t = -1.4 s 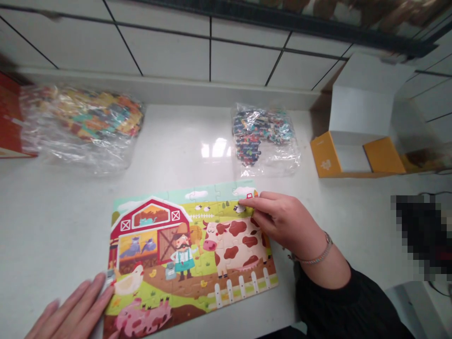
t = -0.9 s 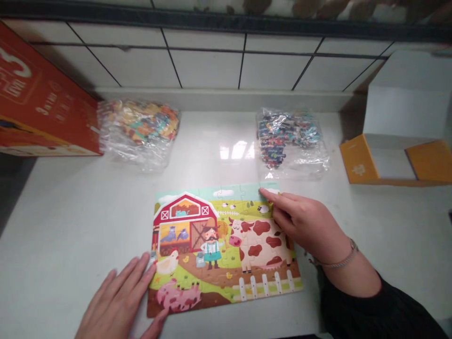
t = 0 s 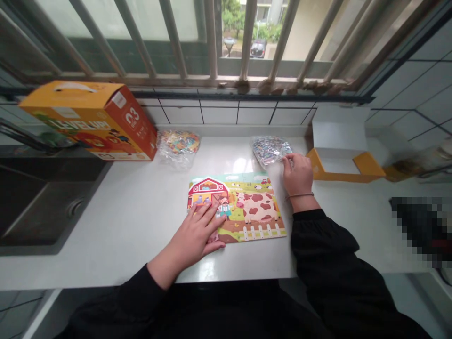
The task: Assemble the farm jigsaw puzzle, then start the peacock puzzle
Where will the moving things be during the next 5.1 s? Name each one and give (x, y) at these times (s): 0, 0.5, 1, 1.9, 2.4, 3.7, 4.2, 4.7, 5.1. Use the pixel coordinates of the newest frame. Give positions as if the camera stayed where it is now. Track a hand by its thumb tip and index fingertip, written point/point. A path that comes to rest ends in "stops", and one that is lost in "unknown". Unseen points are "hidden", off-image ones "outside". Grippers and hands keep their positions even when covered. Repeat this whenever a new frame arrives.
assembled farm jigsaw puzzle: (237, 207) (242, 183) (241, 162) stops
clear plastic bag for peacock pieces: (273, 152) (268, 165) (252, 230) (222, 242) (218, 235) (229, 244) (237, 234) (225, 224) (218, 227)
left hand: (223, 243)/(226, 217) (231, 209)/(233, 189) (233, 183)/(233, 168) (199, 272)/(199, 238) (196, 269)/(199, 266) (209, 257)/(210, 239) (216, 254)/(219, 239) (199, 220)/(195, 211) (201, 214)/(197, 217)
right hand: (285, 160)/(284, 160) (286, 172)/(284, 172) (267, 262)/(259, 263) (214, 270)/(210, 276) (238, 275)/(231, 278) (244, 242)/(241, 223) (244, 214)/(248, 209) (220, 212)/(224, 200) (236, 218)/(230, 208)

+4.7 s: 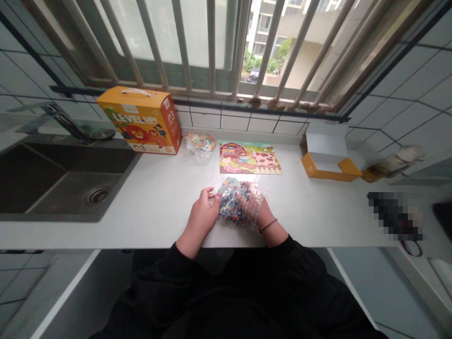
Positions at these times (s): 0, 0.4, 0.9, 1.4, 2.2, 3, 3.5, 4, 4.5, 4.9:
clear plastic bag for peacock pieces: (241, 202) (236, 203) (239, 202) (239, 204) (239, 203) (208, 195) (169, 185) (135, 170) (241, 207) (336, 168)
pile of peacock puzzle pieces: hidden hidden hidden hidden hidden (222, 205) (208, 204) stops
left hand: (221, 197)/(215, 192) (223, 191)/(217, 197) (226, 181)/(221, 185) (226, 190)/(215, 198) (222, 189)/(218, 194) (188, 176)/(183, 178) (158, 168)/(153, 168) (113, 162)/(104, 156) (224, 198)/(223, 198) (202, 211)/(196, 198)
right hand: (237, 192)/(239, 185) (250, 196)/(244, 190) (263, 210)/(261, 202) (258, 213)/(256, 202) (264, 209)/(261, 198) (256, 213)/(255, 202) (255, 214)/(254, 203) (255, 213)/(255, 203) (260, 217)/(263, 197) (349, 179)/(350, 181)

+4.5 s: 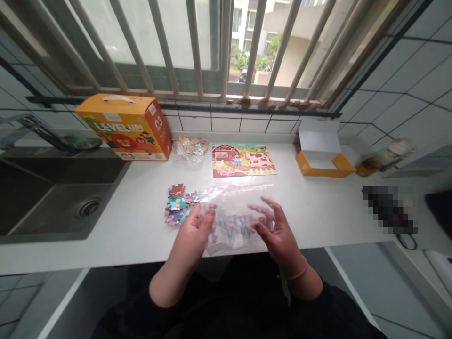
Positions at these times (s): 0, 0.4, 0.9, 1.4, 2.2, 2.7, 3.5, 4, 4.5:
clear plastic bag for peacock pieces: (233, 218) (330, 169) (300, 156) (292, 158) stops
pile of peacock puzzle pieces: (185, 204) (185, 204) (185, 204) (201, 207) (194, 205) (187, 202) stops
purple and pink puzzle piece: hidden hidden hidden hidden hidden hidden (257, 201) (250, 188) (249, 188)
left hand: (215, 208)/(217, 206) (195, 221)/(189, 207) (191, 222)/(177, 201) (193, 216)/(178, 197) (238, 227)/(235, 208) (226, 225)/(233, 209) (244, 207)/(242, 192) (241, 204)/(237, 192) (248, 214)/(245, 211)
right hand: (255, 225)/(258, 203) (344, 179)/(345, 180) (294, 160)/(302, 152) (286, 179)/(300, 167) (251, 220)/(249, 202) (255, 203)/(255, 187) (272, 197)/(272, 195) (252, 208)/(249, 197) (267, 201)/(264, 194)

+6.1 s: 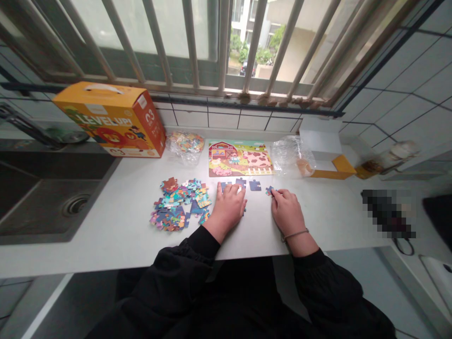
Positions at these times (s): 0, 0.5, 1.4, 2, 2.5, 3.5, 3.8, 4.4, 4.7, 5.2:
navy and red puzzle piece: hidden (242, 205) (285, 190) (282, 185) stops
teal and yellow puzzle piece: hidden hidden (233, 206) (246, 202) (277, 196) stops
blue and teal puzzle piece: hidden hidden (206, 221) (214, 224) (225, 198) (230, 198) stops
yellow and green puzzle piece: hidden hidden hidden hidden hidden (219, 228) (237, 222) (255, 202) stops
blue puzzle piece with colorful stripe: hidden hidden hidden hidden hidden (200, 207) (201, 209) (221, 217) (227, 216) (268, 219)
left hand: (245, 201)/(246, 190) (210, 219)/(212, 214) (249, 220)/(256, 219) (208, 242)/(219, 230) (235, 214)/(233, 200) (214, 236)/(217, 220) (213, 231)/(211, 215) (231, 255)/(238, 241) (233, 247)/(235, 226) (269, 242)/(280, 237)
right hand: (274, 199)/(270, 191) (242, 228)/(234, 214) (282, 202)/(281, 189) (241, 220)/(236, 209) (267, 211)/(271, 199) (226, 240)/(215, 223) (245, 234)/(236, 221) (240, 242)/(227, 228) (262, 238)/(251, 227) (291, 210)/(288, 202)

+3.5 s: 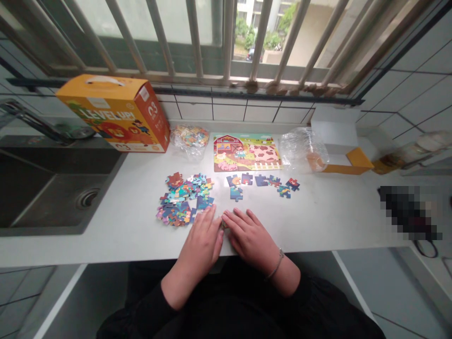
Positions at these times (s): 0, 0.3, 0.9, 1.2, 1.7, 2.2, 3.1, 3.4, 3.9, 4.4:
pile of peacock puzzle pieces: (183, 198) (183, 198) (183, 198) (183, 198) (183, 198) (183, 198) (178, 197) (181, 196) (183, 204) (167, 199)
yellow and green puzzle piece: (225, 224) (243, 218) (262, 198) (262, 198) (262, 198) (254, 192) stops
blue puzzle piece with colorful stripe: (205, 202) (207, 204) (226, 213) (233, 212) (275, 215) (273, 208) (271, 197) stops
left hand: (219, 232)/(223, 216) (218, 226)/(217, 211) (237, 251)/(244, 237) (239, 243)/(241, 221) (276, 238)/(287, 234) (276, 206)/(280, 203) (221, 192)/(211, 175) (213, 192)/(208, 178) (220, 227)/(220, 200) (201, 205)/(202, 190)
right hand: (232, 236)/(221, 219) (251, 230)/(242, 217) (246, 239)/(233, 223) (269, 234)/(258, 224) (300, 206)/(296, 197) (298, 199)/(292, 187) (290, 200)/(287, 190) (290, 200)/(287, 191) (218, 231)/(214, 209) (219, 247)/(215, 219)

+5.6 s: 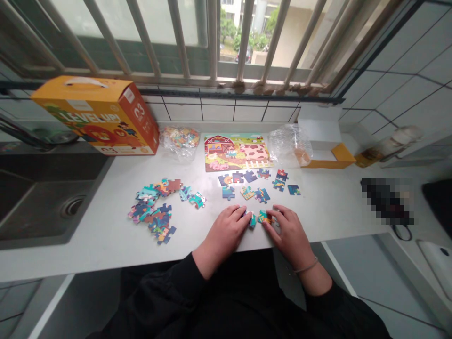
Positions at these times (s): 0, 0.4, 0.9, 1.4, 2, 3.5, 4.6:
green and orange puzzle piece: (264, 218) (284, 200) (284, 202) (284, 202) (280, 197) stops
turquoise and white puzzle piece: (198, 201) (198, 201) (198, 201) (198, 201) (198, 201) (215, 224) (308, 213)
left hand: (244, 225)/(252, 215) (244, 221)/(244, 215) (230, 216)/(229, 214) (228, 221)/(233, 218) (247, 226)/(250, 211) (197, 215)/(196, 200) (258, 250)/(265, 240)
right hand: (266, 222)/(267, 213) (283, 206)/(286, 197) (259, 221)/(254, 208) (248, 230)/(243, 212) (283, 218)/(281, 200) (220, 260)/(212, 236) (308, 223)/(308, 222)

